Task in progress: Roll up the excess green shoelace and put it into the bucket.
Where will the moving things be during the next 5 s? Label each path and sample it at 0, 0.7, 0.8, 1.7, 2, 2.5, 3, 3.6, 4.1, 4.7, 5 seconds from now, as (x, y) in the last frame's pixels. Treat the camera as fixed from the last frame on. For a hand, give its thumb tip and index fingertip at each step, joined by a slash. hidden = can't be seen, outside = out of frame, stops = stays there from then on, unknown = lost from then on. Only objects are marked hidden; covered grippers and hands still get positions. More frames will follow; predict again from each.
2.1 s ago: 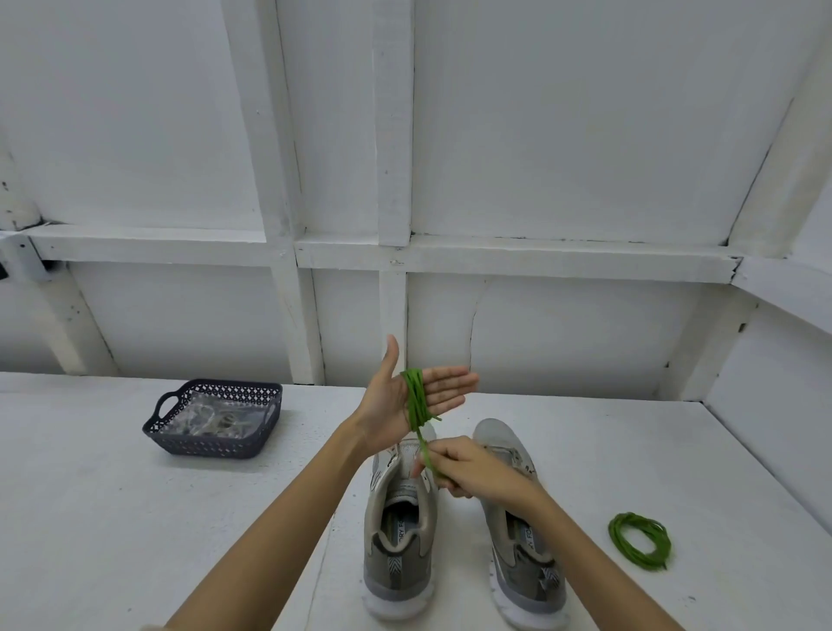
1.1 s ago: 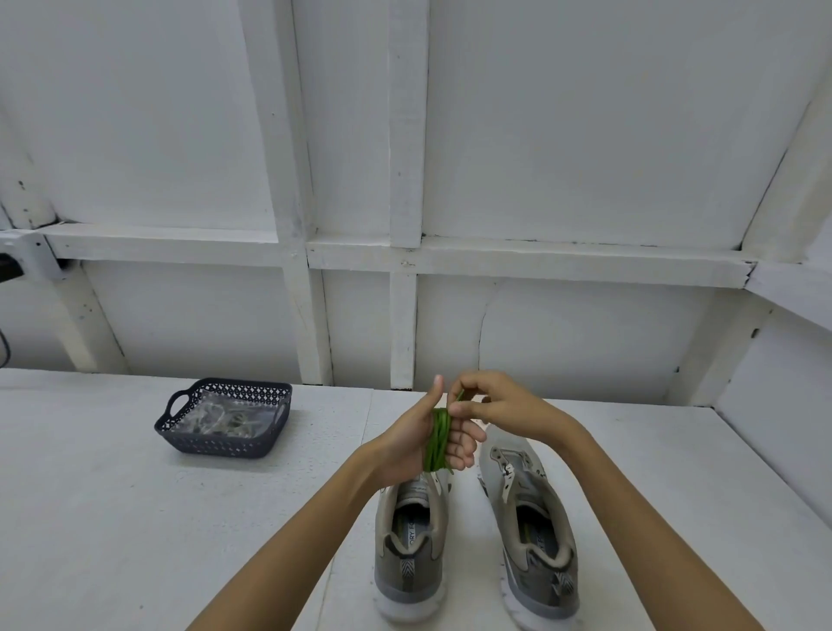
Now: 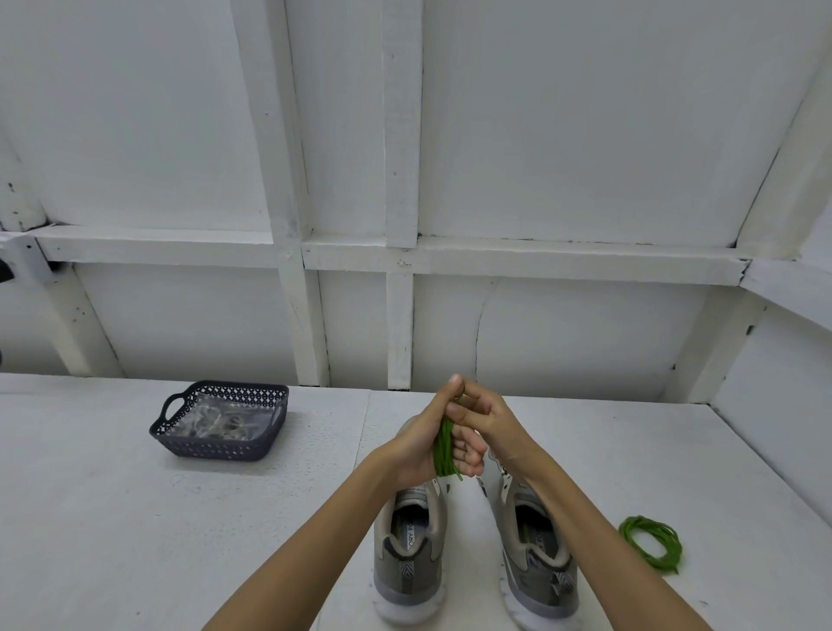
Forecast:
green shoelace: (445, 448) (442, 448) (440, 444) (439, 446) (442, 444) (447, 446) (456, 430) (452, 447) (445, 447) stops
left hand: (466, 379)/(482, 455) (469, 385)/(487, 443) (461, 383)/(478, 448) (443, 392)/(470, 451) (452, 389)/(472, 440) (454, 390)/(463, 438) (455, 395)/(459, 445) (447, 418)/(466, 433) (454, 413)/(454, 436) (443, 409)/(437, 435) (435, 411)/(433, 439)
right hand: (443, 399)/(440, 406) (447, 401)/(449, 415) (446, 402)/(445, 413) (435, 396)/(436, 412) (444, 391)/(444, 410) (452, 397)/(454, 417) (455, 395)/(452, 420) (455, 405)/(455, 420) (448, 397)/(447, 413) stops

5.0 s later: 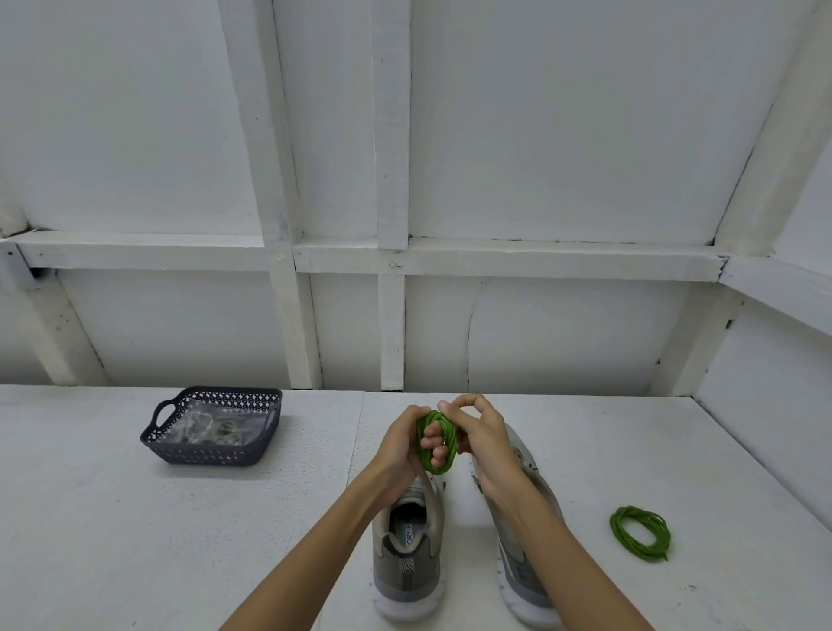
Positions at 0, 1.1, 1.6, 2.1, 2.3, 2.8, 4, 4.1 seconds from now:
green shoelace: (437, 442) (437, 445) (527, 454) (647, 507) (650, 519) (633, 523) outside outside
green shoelace: (640, 532) (640, 532) (640, 532) (640, 532) (640, 532) (633, 569) outside outside
left hand: (431, 409)/(430, 437) (450, 407)/(444, 437) (542, 435)/(537, 450) (646, 489)/(641, 493) (645, 502)/(641, 509) (629, 505)/(623, 513) outside outside
right hand: (436, 401)/(445, 409) (445, 433)/(440, 433) (541, 448)/(524, 450) (657, 509)/(660, 515) (665, 499)/(658, 513) (665, 551)/(653, 551) outside outside

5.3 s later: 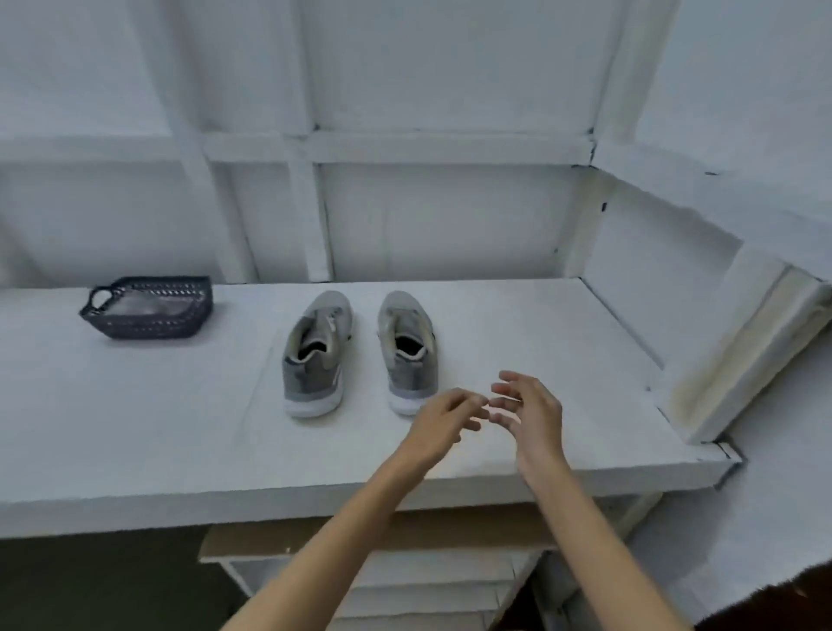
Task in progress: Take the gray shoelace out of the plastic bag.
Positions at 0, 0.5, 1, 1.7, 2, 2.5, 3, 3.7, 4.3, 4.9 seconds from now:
clear plastic bag: (150, 306) (150, 306) (150, 306) (164, 313) (157, 306) (124, 272) (173, 364) (177, 356) (164, 369) (156, 373)
left hand: (479, 396)/(491, 405) (212, 285)/(231, 288) (115, 313)/(124, 320) (110, 301)/(122, 303) (106, 289)/(111, 296) (59, 259)/(64, 257) (130, 356)/(121, 339) (188, 341)/(183, 343) (124, 365)/(118, 353) (123, 376)/(127, 356)
right hand: (511, 382)/(496, 378) (256, 269)/(243, 269) (195, 280)/(189, 282) (196, 298)/(195, 293) (196, 295)/(197, 286) (167, 268)/(181, 252) (203, 345)/(209, 347) (224, 346)/(213, 337) (201, 358)/(183, 351) (174, 371)/(171, 374)

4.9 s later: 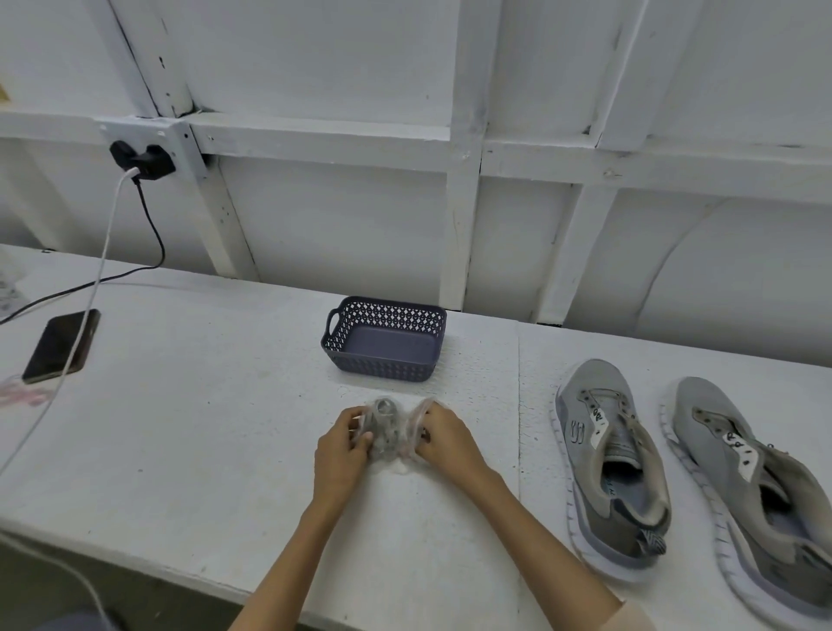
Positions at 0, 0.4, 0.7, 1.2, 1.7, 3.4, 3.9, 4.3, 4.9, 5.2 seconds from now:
clear plastic bag: (393, 433) (390, 438) (386, 444) (373, 445) (380, 453) (401, 447) (406, 456) (372, 345) (391, 328) (387, 327)
gray shoelace: hidden (466, 412) (505, 411) (518, 420) stops
gray shoelace: hidden (353, 425) (351, 430) (334, 433) (342, 439) (384, 442) (435, 434) (488, 480) (489, 494) (489, 494)
left hand: (367, 437)/(371, 413) (341, 432)/(345, 409) (337, 437)/(342, 412) (318, 441)/(322, 418) (331, 444)/(332, 421) (372, 430)/(373, 430) (352, 417)/(351, 420) (305, 332)/(311, 327) (349, 317)/(347, 302) (387, 318)/(389, 313)
right hand: (415, 438)/(412, 441) (481, 408)/(479, 406) (522, 402)/(518, 402) (458, 430)/(447, 418) (413, 443)/(410, 443) (402, 434)/(401, 445) (451, 435)/(445, 423) (499, 469)/(494, 461) (468, 438)/(495, 426) (405, 339)/(399, 325)

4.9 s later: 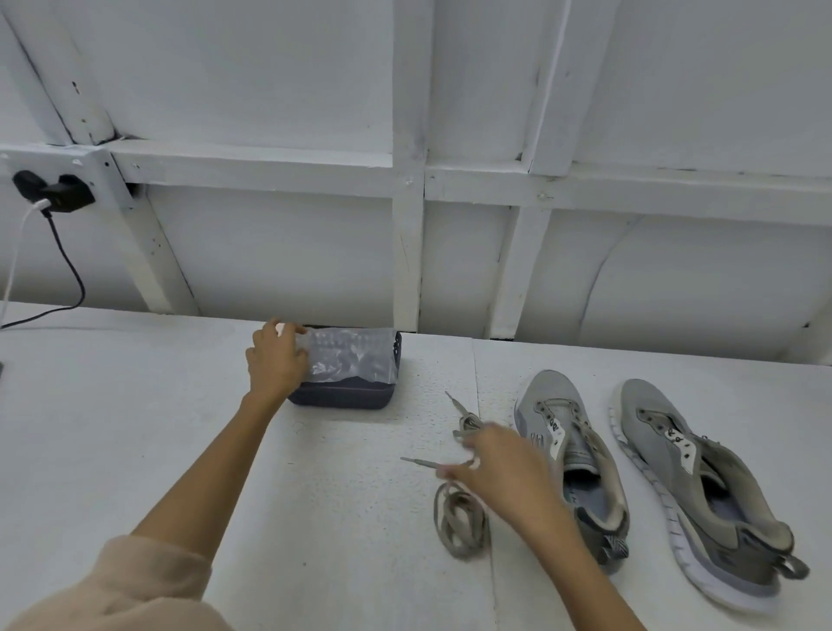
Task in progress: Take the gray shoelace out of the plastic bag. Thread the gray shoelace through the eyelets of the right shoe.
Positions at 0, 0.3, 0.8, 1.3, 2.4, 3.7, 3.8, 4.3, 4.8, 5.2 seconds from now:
clear plastic bag: (346, 355) (342, 356) (336, 370) stops
gray shoelace: (460, 518) (460, 518) (460, 518) (455, 470) (827, 507) (747, 453) (742, 459) (736, 457) (769, 413) (768, 419)
left hand: (301, 348)/(297, 332) (341, 346)/(343, 340) (364, 396)/(366, 398) (429, 457)/(442, 463) (490, 246)/(511, 241) (637, 392)/(646, 392) (632, 391)/(639, 392) (628, 411)/(634, 407) stops
right hand: (433, 463)/(458, 447) (361, 366)/(354, 351) (436, 426)/(438, 419) (558, 430)/(552, 423) outside (701, 414)/(697, 406) (693, 417)/(693, 411) (685, 410)/(686, 407) (672, 415)/(678, 413) (655, 418)/(653, 418)

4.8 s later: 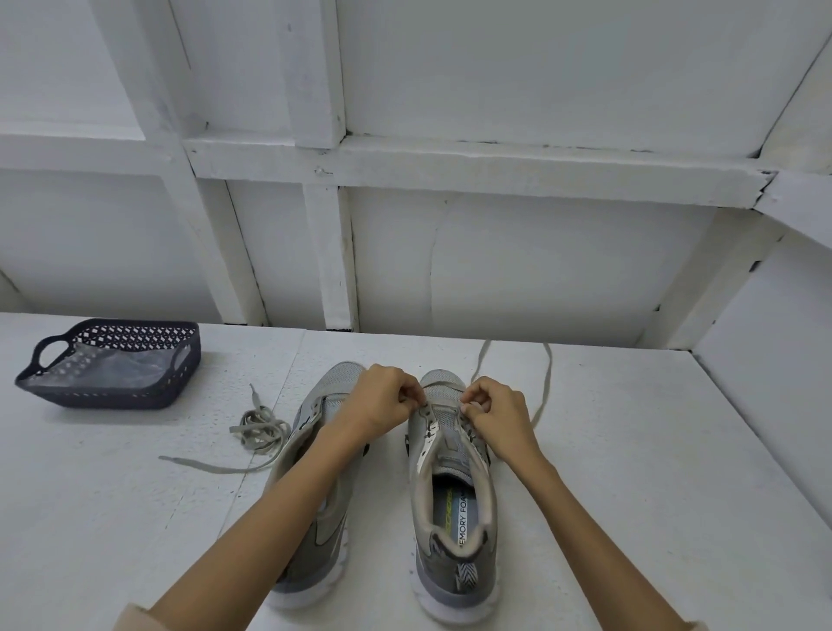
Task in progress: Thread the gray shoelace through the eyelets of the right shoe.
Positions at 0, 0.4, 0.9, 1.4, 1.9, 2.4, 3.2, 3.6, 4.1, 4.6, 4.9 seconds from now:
gray shoelace: (541, 403) (538, 410) (535, 414) (535, 417) (535, 418) (535, 413) (513, 448) (509, 450) (504, 455) stops
left hand: (408, 400)/(423, 402) (413, 398)/(426, 400) (414, 401)/(425, 402) (425, 401)/(419, 397) (417, 397)/(430, 380) (429, 398)/(433, 385) (446, 396)/(448, 394) (439, 387)/(442, 382) (439, 399)/(450, 404) (456, 400)/(450, 393) (445, 393)/(441, 389)
right hand: (464, 407)/(463, 405) (439, 412)/(438, 412) (431, 413)/(431, 406) (425, 411)/(431, 405) (426, 410)/(429, 405) (432, 412)/(434, 413) (472, 413)/(466, 401) (474, 418)/(466, 401) (466, 419)/(470, 400) (448, 409)/(457, 395) (453, 414)/(453, 401)

